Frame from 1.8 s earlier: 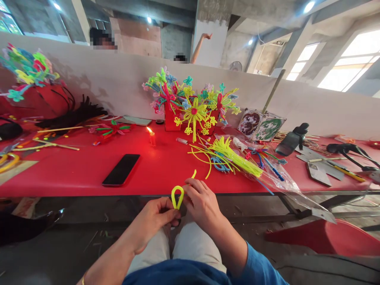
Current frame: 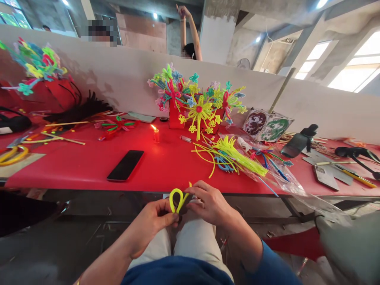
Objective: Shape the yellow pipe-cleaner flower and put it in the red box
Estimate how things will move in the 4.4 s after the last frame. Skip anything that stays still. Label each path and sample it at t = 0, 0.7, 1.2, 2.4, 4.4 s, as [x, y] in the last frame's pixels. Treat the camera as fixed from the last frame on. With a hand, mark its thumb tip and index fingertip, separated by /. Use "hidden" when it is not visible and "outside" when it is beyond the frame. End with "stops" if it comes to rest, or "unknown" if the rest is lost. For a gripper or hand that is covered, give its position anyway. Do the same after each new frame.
looped yellow pipe cleaner: [177, 200] [177, 203] [175, 209] [176, 195] [175, 199]
left hand: [181, 214]/[178, 217] [181, 213]/[183, 213] [181, 221]/[182, 224] [179, 207]/[178, 209] [178, 206]/[179, 214]
right hand: [189, 201]/[182, 191] [183, 194]/[181, 193] [178, 200]/[178, 197] [177, 195]/[173, 201] [177, 201]/[176, 205]

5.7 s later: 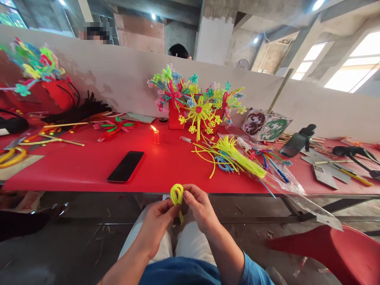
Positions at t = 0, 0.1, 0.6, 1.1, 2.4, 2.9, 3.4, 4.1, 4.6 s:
looped yellow pipe cleaner: [177, 195] [176, 194] [179, 194] [173, 190] [176, 195] [174, 195] [167, 192] [162, 192] [157, 187]
left hand: [183, 204]/[182, 210] [182, 204]/[181, 209] [182, 204]/[181, 211] [179, 199]/[179, 204] [181, 208]/[182, 207] [180, 208]/[180, 208] [175, 205]/[174, 204] [173, 204]/[169, 206] [166, 198]/[163, 200]
right hand: [183, 191]/[179, 192] [180, 194]/[178, 197] [176, 194]/[178, 195] [180, 190]/[179, 187] [179, 202]/[179, 206] [177, 201]/[177, 206] [175, 203]/[172, 205] [174, 212]/[172, 216] [178, 210]/[177, 217]

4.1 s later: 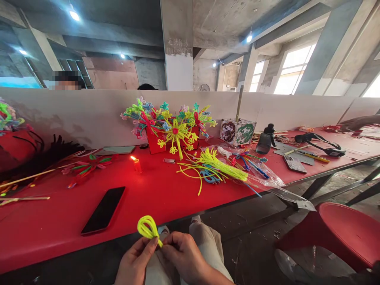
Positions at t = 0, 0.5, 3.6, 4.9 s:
looped yellow pipe cleaner: [148, 229] [140, 225] [157, 190] hidden
left hand: [161, 239]/[158, 244] [151, 236]/[149, 239] [164, 195]/[161, 194] unknown
right hand: [165, 249]/[163, 255] [168, 246]/[168, 254] [213, 176]/[211, 174] [217, 180]/[215, 181]

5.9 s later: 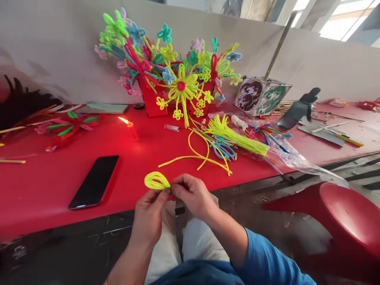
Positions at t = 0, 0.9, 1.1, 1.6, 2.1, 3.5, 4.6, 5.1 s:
looped yellow pipe cleaner: [157, 181] [152, 193] [150, 195] [153, 195] [165, 215] [167, 221] [165, 208] [164, 211]
left hand: [168, 189]/[170, 186] [161, 203]/[164, 199] [158, 204]/[162, 200] [161, 204]/[166, 198] [171, 220]/[178, 221] [174, 221]/[176, 229] [174, 205]/[180, 201] [173, 209]/[175, 206]
right hand: [171, 188]/[169, 189] [164, 196]/[164, 202] [163, 199]/[161, 202] [171, 199]/[172, 205] [178, 212]/[182, 215] [175, 213]/[178, 216] [180, 202]/[178, 208] [180, 205]/[177, 210]

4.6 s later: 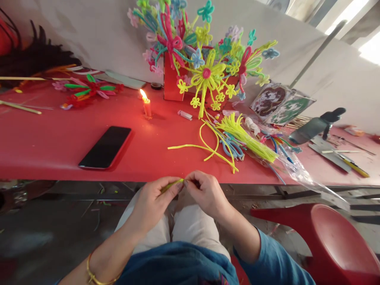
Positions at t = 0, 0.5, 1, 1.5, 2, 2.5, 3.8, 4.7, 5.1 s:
looped yellow pipe cleaner: [172, 185] [171, 187] [173, 193] [172, 192] [168, 188] [172, 194] [166, 177] [169, 187] [166, 198]
left hand: [182, 184]/[186, 182] [180, 188]/[181, 186] [180, 185]/[181, 190] [181, 196]/[183, 202] [179, 187]/[178, 185] [180, 189]/[179, 192] [178, 186]/[178, 183] [181, 197]/[179, 193] [179, 203]/[177, 200]
right hand: [187, 183]/[184, 188] [187, 185]/[183, 190] [189, 185]/[182, 189] [184, 190]/[183, 182] [184, 187]/[177, 188] [184, 188]/[178, 189] [181, 186]/[183, 189] [183, 196]/[185, 202] [184, 205]/[184, 211]

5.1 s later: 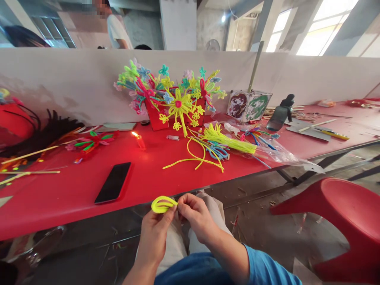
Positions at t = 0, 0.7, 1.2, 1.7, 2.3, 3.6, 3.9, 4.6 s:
looped yellow pipe cleaner: [163, 204] [168, 198] [169, 199] [170, 197] [171, 194] [182, 199] stops
left hand: [175, 206]/[174, 206] [171, 200]/[173, 201] [163, 199]/[164, 199] [174, 203]/[176, 199] [176, 204]/[178, 205] [184, 211]/[183, 214] [182, 210]/[183, 212] [182, 208]/[183, 214]
right hand: [177, 204]/[180, 210] [179, 199]/[181, 204] [180, 202]/[182, 206] [181, 199]/[182, 206] [178, 201]/[181, 210] [180, 199]/[182, 200] [180, 200]/[181, 205] [178, 203]/[184, 209]

